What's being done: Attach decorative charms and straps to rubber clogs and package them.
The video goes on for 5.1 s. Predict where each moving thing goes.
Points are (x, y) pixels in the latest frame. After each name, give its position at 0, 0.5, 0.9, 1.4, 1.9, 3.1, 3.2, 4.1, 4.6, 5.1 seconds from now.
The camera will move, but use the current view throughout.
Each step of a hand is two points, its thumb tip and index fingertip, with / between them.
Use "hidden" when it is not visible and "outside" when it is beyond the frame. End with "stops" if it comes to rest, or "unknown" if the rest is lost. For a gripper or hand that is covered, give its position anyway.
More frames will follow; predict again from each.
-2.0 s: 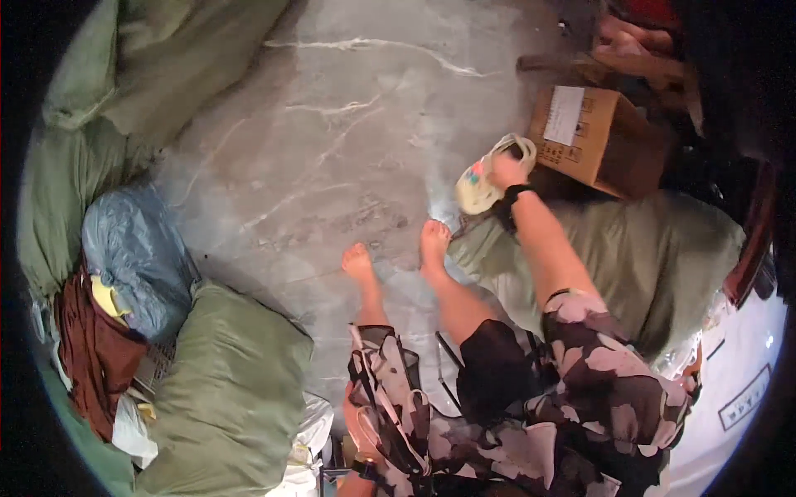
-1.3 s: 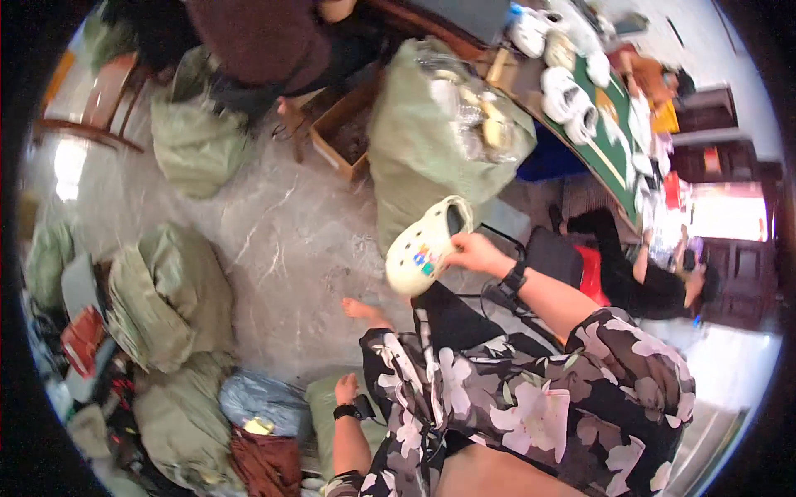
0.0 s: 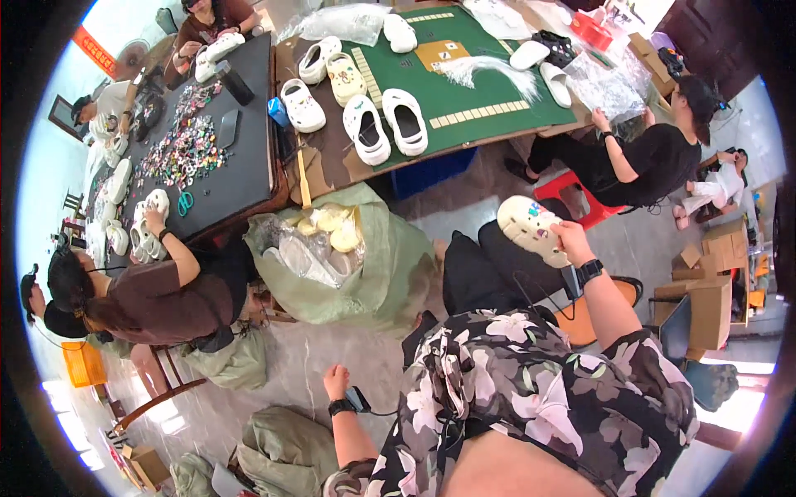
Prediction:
cream clog with colorful flower charms: (535, 230) (488, 107) (462, 88) stops
black strap-mounted camera with cable: hidden hidden hidden (425, 96) (427, 112) (495, 108) (493, 103) (481, 108) (454, 95) (396, 70)
left hand: (338, 363)/(341, 365) (368, 306)/(365, 305) (386, 127)/(383, 131) (395, 68)/(396, 66) (398, 84)/(397, 82) (462, 77)/(459, 74) (464, 78)/(463, 77) (479, 126)/(464, 101) (473, 123)/(460, 118) (404, 89)/(386, 91)
right hand: (551, 225)/(554, 233) (502, 99)/(505, 105) (474, 80)/(477, 74) (423, 110)/(420, 117) (438, 130)/(434, 131) (480, 124)/(481, 126) (478, 117)/(479, 117) (468, 120)/(467, 124) (450, 111)/(446, 114) (426, 85)/(421, 96)

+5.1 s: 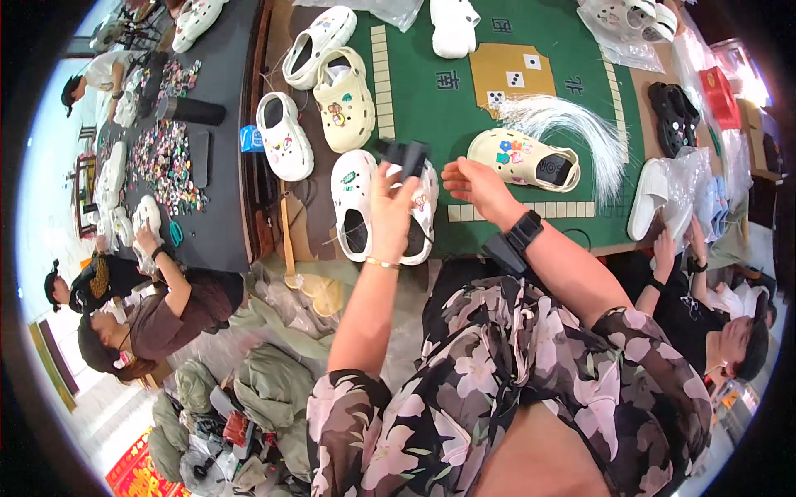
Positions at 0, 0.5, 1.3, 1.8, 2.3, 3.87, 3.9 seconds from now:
black strap-mounted camera with cable: (404, 159) (372, 147) (382, 138) stops
black strap-mounted camera with cable: (511, 245) (564, 276) (592, 247) (593, 233) (588, 272) (548, 217) (547, 216)
left hand: (416, 180)/(392, 162) (376, 162)/(363, 150) (504, 179)/(500, 158) (586, 239)/(605, 220) (522, 180)/(528, 173) (551, 231)/(549, 198) (552, 230)/(549, 198)
right hand: (460, 158)/(448, 170) (529, 195)/(519, 200) (585, 153)/(577, 152) (553, 146)/(549, 149) (535, 195)/(538, 187) (510, 143)/(512, 147) (510, 145)/(512, 149)

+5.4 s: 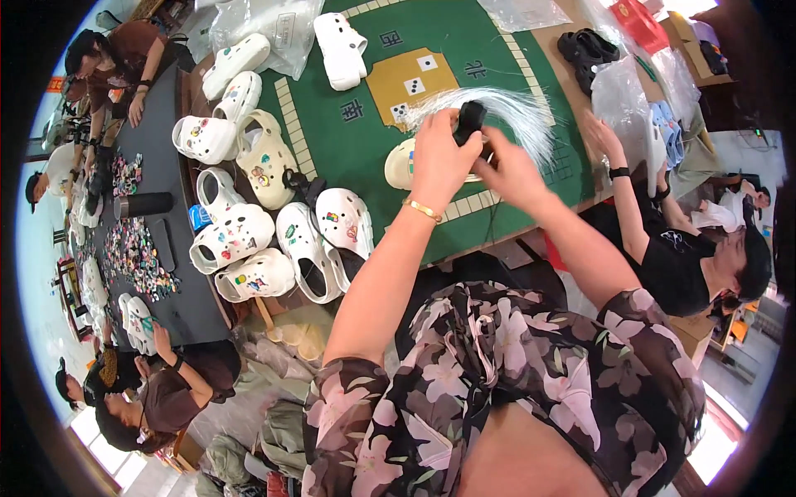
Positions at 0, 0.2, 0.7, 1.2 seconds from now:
black strap-mounted camera with cable: (470, 124) (499, 91) (462, 102) (467, 106)
left hand: (475, 135)/(454, 115) (439, 154)/(422, 135) (368, 278)/(361, 275) (332, 220)/(326, 223)
right hand: (473, 162)/(481, 130) (506, 110)/(512, 87) (472, 119)/(473, 97) (504, 129)/(500, 115)

